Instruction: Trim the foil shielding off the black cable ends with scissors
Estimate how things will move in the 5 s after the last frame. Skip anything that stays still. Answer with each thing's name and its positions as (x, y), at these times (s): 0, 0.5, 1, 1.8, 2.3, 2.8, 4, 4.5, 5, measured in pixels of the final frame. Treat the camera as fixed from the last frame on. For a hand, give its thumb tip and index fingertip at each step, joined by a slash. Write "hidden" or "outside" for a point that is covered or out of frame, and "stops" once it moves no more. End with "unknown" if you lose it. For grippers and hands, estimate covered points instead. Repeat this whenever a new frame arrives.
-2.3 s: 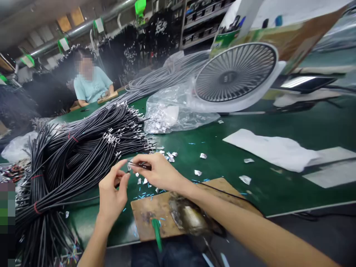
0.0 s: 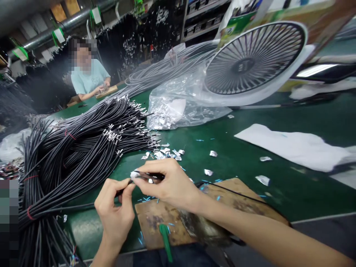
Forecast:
single black cable: (82, 207) (85, 207) (84, 209) (81, 218) (80, 217) (82, 214) (77, 220) stops
small black scissors: (149, 177) (146, 180) (150, 192) (135, 179) (135, 180) (149, 179) (146, 182) (148, 178) (149, 178)
left hand: (130, 185)/(133, 186) (139, 194)/(142, 205) (127, 183)/(133, 180) (123, 183)/(127, 180) (124, 184)/(125, 183) (129, 186)/(132, 184) (121, 186)/(124, 203) (121, 184)/(125, 196) (116, 186)/(123, 194)
right hand: (137, 176)/(134, 182) (137, 177)/(130, 182) (147, 177)/(138, 186) (132, 180)/(133, 169) (132, 181)/(134, 171) (137, 175)/(132, 179) (132, 179)/(127, 188) (134, 176)/(128, 184) (136, 174)/(129, 178)

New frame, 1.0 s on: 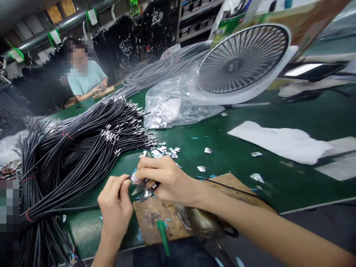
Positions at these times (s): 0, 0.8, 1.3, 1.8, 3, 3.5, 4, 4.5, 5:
single black cable: (83, 208) (80, 217) (79, 215) (81, 213) (76, 218) (77, 218) (78, 217) (81, 213) (80, 213)
small black scissors: (147, 189) (133, 176) (132, 177) (146, 176) (143, 179) (145, 176) (146, 175) (147, 168) (144, 161)
left hand: (126, 181)/(131, 179) (121, 181)/(125, 179) (122, 182)/(124, 181) (127, 184)/(130, 182) (119, 185)/(122, 201) (119, 182)/(123, 193) (114, 185)/(122, 192) (127, 185)/(129, 191) (123, 179)/(128, 182)
right hand: (144, 174)/(136, 183) (129, 178)/(131, 167) (129, 178)/(132, 169) (134, 173)/(130, 177) (129, 177)/(125, 185) (131, 174)/(126, 182) (133, 172)/(127, 176) (130, 174)/(137, 177) (132, 170)/(138, 172)

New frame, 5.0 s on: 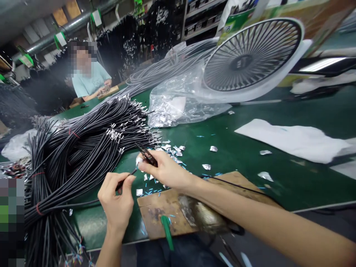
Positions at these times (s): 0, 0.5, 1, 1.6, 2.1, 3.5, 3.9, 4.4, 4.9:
small black scissors: (148, 156) (156, 157) (151, 168) (152, 164) (149, 170) (151, 171) (151, 170) (155, 165) (149, 168)
left hand: (128, 174)/(132, 177) (120, 174)/(127, 185) (131, 177)/(134, 178) (123, 176)/(125, 185) (122, 176)/(126, 189) (126, 179)/(126, 186) (120, 179)/(129, 186) (129, 179)/(133, 183) (130, 180)/(134, 180)
right hand: (137, 165)/(142, 167) (144, 154)/(143, 158) (141, 166)/(138, 171) (135, 165)/(133, 169) (135, 168)/(127, 169) (136, 169)/(130, 175) (136, 167)/(130, 172) (139, 166)/(140, 175) (135, 169)/(139, 172)

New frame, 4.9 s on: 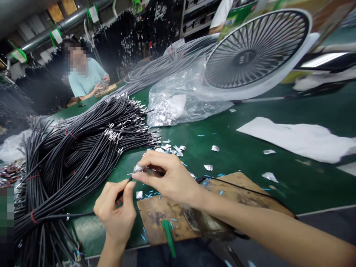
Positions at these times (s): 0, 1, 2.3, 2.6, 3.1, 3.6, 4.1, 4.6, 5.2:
small black scissors: (149, 172) (153, 161) (151, 174) (147, 175) (151, 170) (144, 164) (155, 163) (155, 165) (146, 168)
left hand: (129, 184)/(132, 184) (126, 182)/(133, 194) (126, 183)/(133, 190) (126, 183)/(132, 188) (130, 186)/(135, 193) (130, 184)/(134, 188) stops
right hand: (134, 173)/(138, 176) (137, 158)/(144, 164) (141, 177)/(139, 182) (136, 175)/(138, 181) (151, 158)/(148, 167) (134, 176)/(144, 182) (143, 157)/(139, 152) (141, 170)/(134, 167) (141, 176)/(141, 183)

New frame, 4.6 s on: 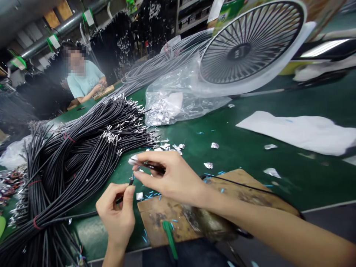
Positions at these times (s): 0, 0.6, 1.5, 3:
small black scissors: (151, 167) (143, 170) (146, 174) (143, 189)
left hand: (129, 185)/(134, 192) (127, 186)/(131, 193) (131, 187)/(134, 194) (124, 188)/(124, 188)
right hand: (138, 172)/(131, 169) (138, 179)/(139, 186) (141, 177)/(137, 183) (139, 182)/(131, 184)

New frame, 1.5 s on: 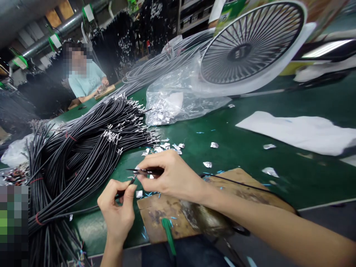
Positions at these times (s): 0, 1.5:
small black scissors: (146, 172) (142, 185)
left hand: (131, 184)/(134, 191) (124, 185)/(124, 185)

